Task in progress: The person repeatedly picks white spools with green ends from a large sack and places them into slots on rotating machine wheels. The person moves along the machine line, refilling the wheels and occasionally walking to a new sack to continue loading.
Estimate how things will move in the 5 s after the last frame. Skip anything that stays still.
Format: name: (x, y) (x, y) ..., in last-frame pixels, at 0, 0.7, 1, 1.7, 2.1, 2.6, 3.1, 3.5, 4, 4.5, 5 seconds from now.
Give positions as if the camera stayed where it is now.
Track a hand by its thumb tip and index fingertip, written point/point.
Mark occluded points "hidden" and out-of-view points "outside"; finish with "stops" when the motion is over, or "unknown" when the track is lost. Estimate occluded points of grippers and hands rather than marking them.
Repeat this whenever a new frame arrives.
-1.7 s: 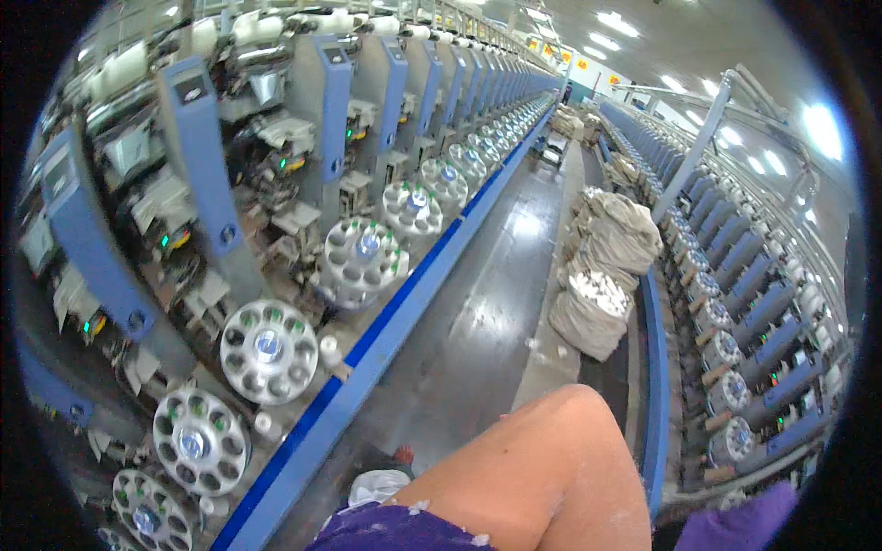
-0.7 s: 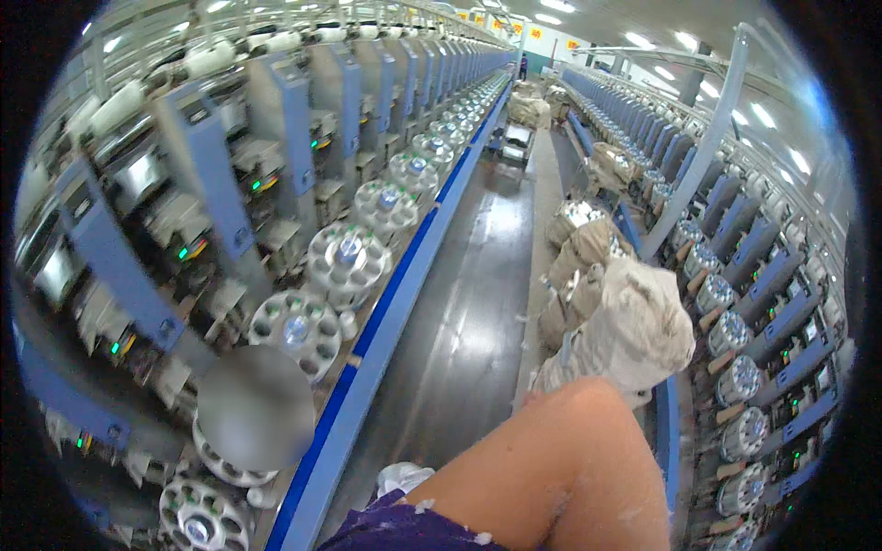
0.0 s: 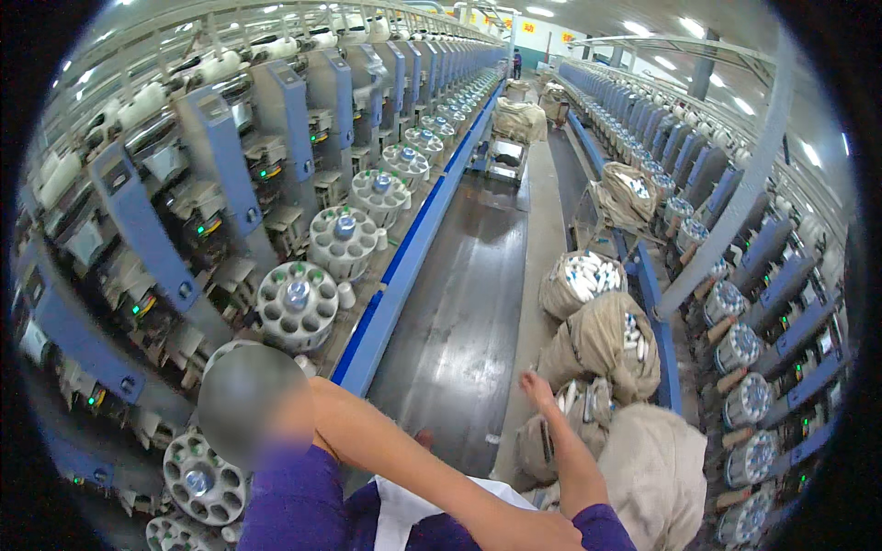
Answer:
bunch of white spools with green ends: hidden hidden hidden hidden hidden hidden hidden hidden hidden (516, 109) (523, 83)
left hand: outside (541, 209)/(545, 205) (468, 238)/(465, 244) (548, 168)/(549, 170) (555, 146)/(555, 146) (543, 115)/(541, 111) (540, 120)/(538, 119) (532, 98)/(529, 96) (528, 112)/(523, 107) (520, 111)/(518, 109) (523, 84)/(520, 82)
right hand: (521, 384)/(523, 379) (584, 329)/(584, 336) (562, 189)/(561, 191) (585, 193)/(586, 197) (566, 143)/(565, 142) (586, 161)/(587, 163) (541, 118)/(536, 115) (535, 99)/(532, 100) (539, 96)/(537, 98) (547, 73)/(543, 70) (526, 99)/(523, 99)

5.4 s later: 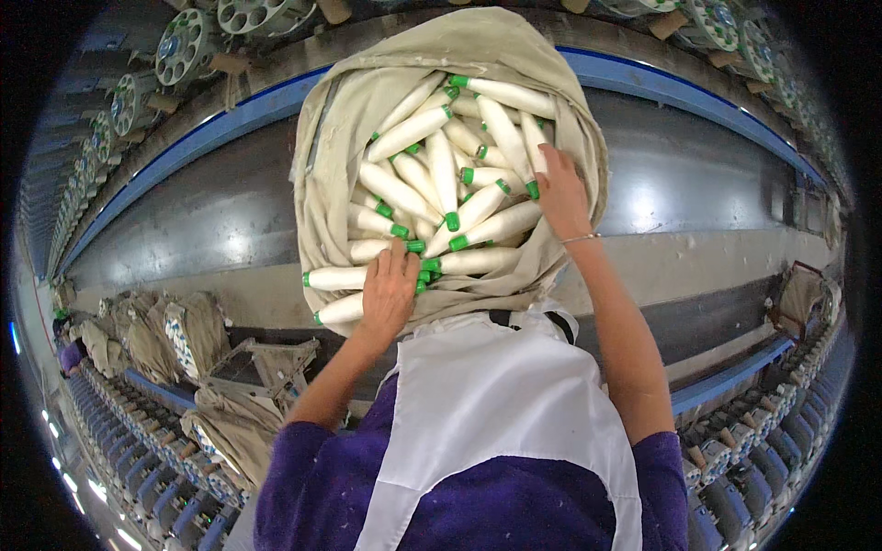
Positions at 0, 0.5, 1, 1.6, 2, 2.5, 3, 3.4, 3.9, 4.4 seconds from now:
bunch of white spools with green ends: (351, 291) (336, 272) (731, 217) (786, 212) (731, 109) (639, 24) outside outside outside outside
left hand: (404, 281)/(412, 258) (395, 268)/(391, 244) (780, 230)/(757, 199) (805, 200)/(791, 183) (726, 73)/(711, 65) (631, 22)/(596, 16) outside outside outside outside
right hand: (541, 173)/(541, 147) (599, 175)/(579, 144) (735, 172)/(694, 205) (797, 220)/(794, 213) (741, 95)/(742, 78) outside outside outside outside outside

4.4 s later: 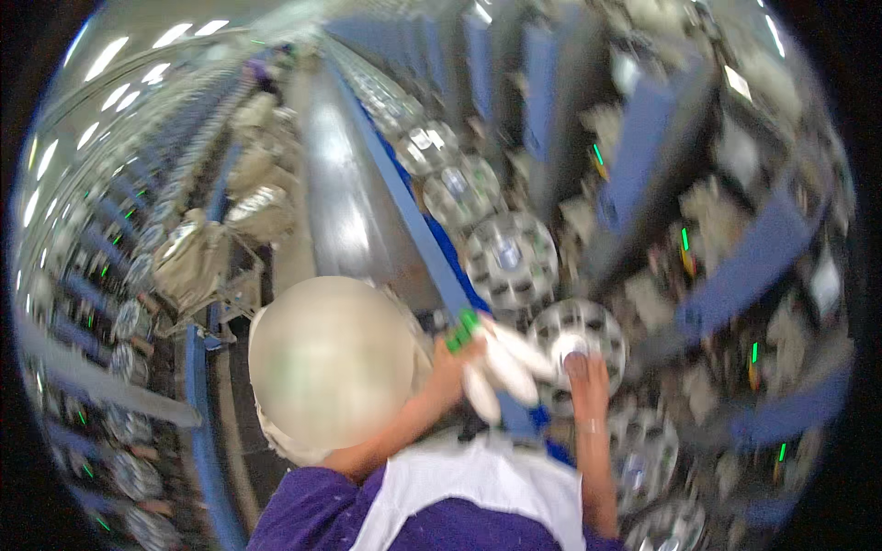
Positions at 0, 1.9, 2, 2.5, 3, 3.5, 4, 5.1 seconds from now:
bunch of white spools with green ends: (496, 364) (485, 354) (486, 354) (500, 361) (520, 383) (463, 355) (473, 368) (491, 365)
left hand: (482, 340)/(479, 326) (456, 320)/(461, 323) (458, 321)/(463, 324) (495, 339)/(493, 327) (523, 349)/(519, 334) (433, 305)/(440, 300) (435, 322)/(446, 323) (460, 325)/(472, 333)
right hand: (596, 359)/(589, 355) (536, 366)/(541, 359) (529, 368)/(537, 357) (553, 356)/(549, 359) (596, 355)/(592, 356) (491, 383)/(502, 388) (560, 367)/(552, 378) (569, 371)/(564, 374)

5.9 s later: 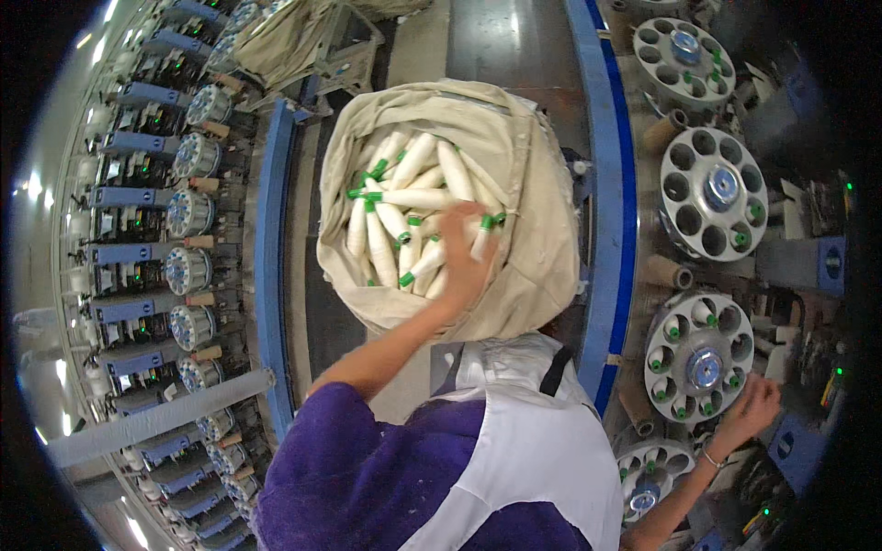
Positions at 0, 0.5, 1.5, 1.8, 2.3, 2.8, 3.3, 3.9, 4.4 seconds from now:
bunch of white spools with green ends: hidden (367, 209) (416, 211) (425, 206) (266, 164) (329, 191) (383, 240) (223, 201) (202, 135)
left hand: (491, 240)/(479, 210) (385, 206)/(380, 209) (406, 188)/(393, 182) (416, 171)/(418, 170) (235, 176)/(234, 167) (332, 178)/(325, 167) (386, 268)/(384, 243) (194, 214)/(204, 203) (177, 141)/(188, 135)
right hand: (752, 384)/(753, 380) (732, 386)/(753, 364) (455, 178)/(447, 163) (469, 188)/(459, 170) (500, 225)/(509, 192) (450, 255)/(437, 244) (396, 233)/(404, 186) (235, 165)/(246, 196) (228, 123)/(234, 132)

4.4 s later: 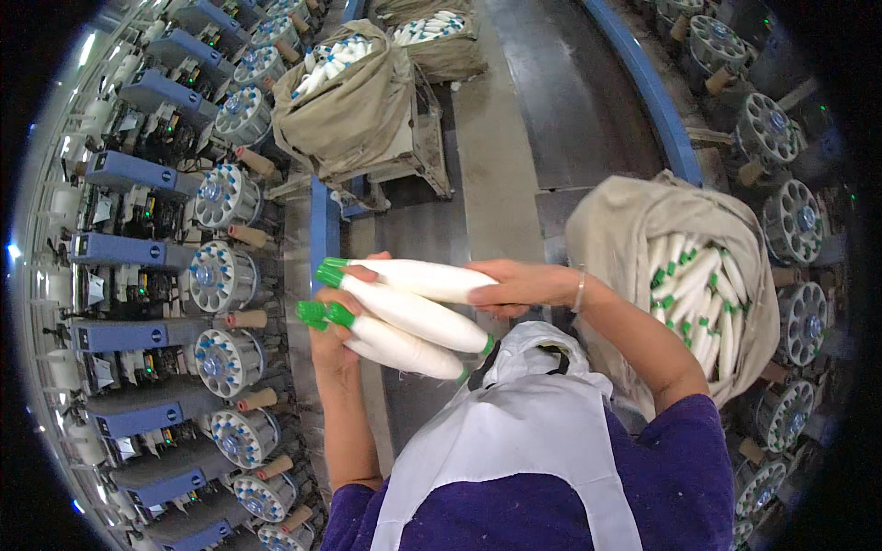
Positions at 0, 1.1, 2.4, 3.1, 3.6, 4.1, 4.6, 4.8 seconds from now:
bunch of white spools with green ends: (402, 314) outside (704, 0) outside outside (683, 10) (683, 0) outside
left hand: (345, 337)/(356, 313) outside outside outside outside outside outside outside
right hand: (468, 289)/(465, 300) outside (738, 37)/(732, 35) (707, 17)/(704, 21) (705, 34)/(700, 38) (733, 61)/(730, 62) (722, 19)/(723, 18) (713, 27)/(712, 23)

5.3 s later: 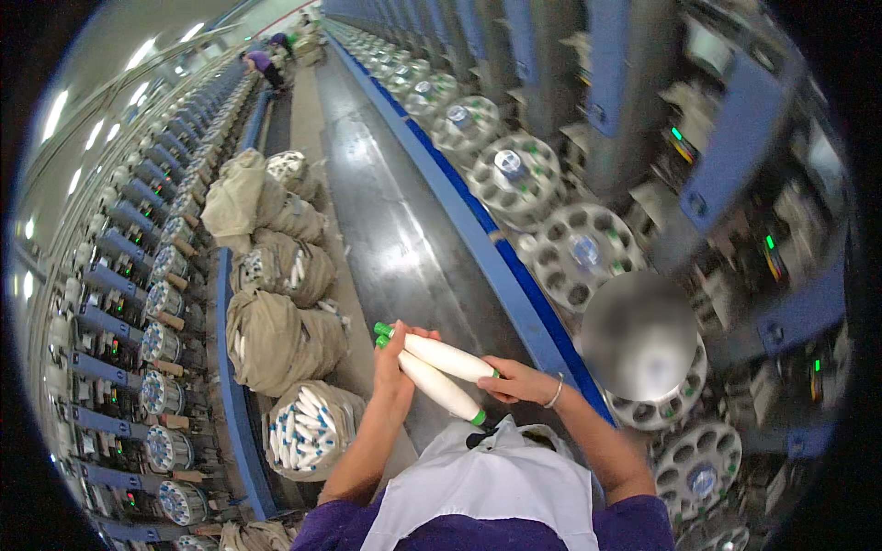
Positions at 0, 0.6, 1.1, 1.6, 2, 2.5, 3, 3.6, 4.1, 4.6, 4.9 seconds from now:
bunch of white spools with green ends: (441, 372) (355, 197) (308, 147) (311, 79) (293, 92) (303, 66) (296, 67) (311, 50) (320, 33) hidden hidden
left hand: (400, 324)/(411, 331) (326, 187)/(328, 190) (284, 145)/(290, 144) (305, 73)/(306, 76) (277, 92)/(281, 93) (290, 73)/(294, 73) (285, 69)/(287, 69) (301, 51)/(304, 51) (321, 32)/(321, 32) (336, 36)/(337, 35) (322, 44)/(322, 45)
right hand: (477, 381)/(477, 382) (413, 149)/(412, 155) (334, 107)/(336, 112) (331, 82)/(330, 81) (308, 73)/(310, 72) (313, 60)/(312, 59) (309, 55)/(309, 58) (328, 38)/(328, 39) (335, 31)/(335, 32) (339, 28)/(340, 28) (341, 36)/(342, 37)

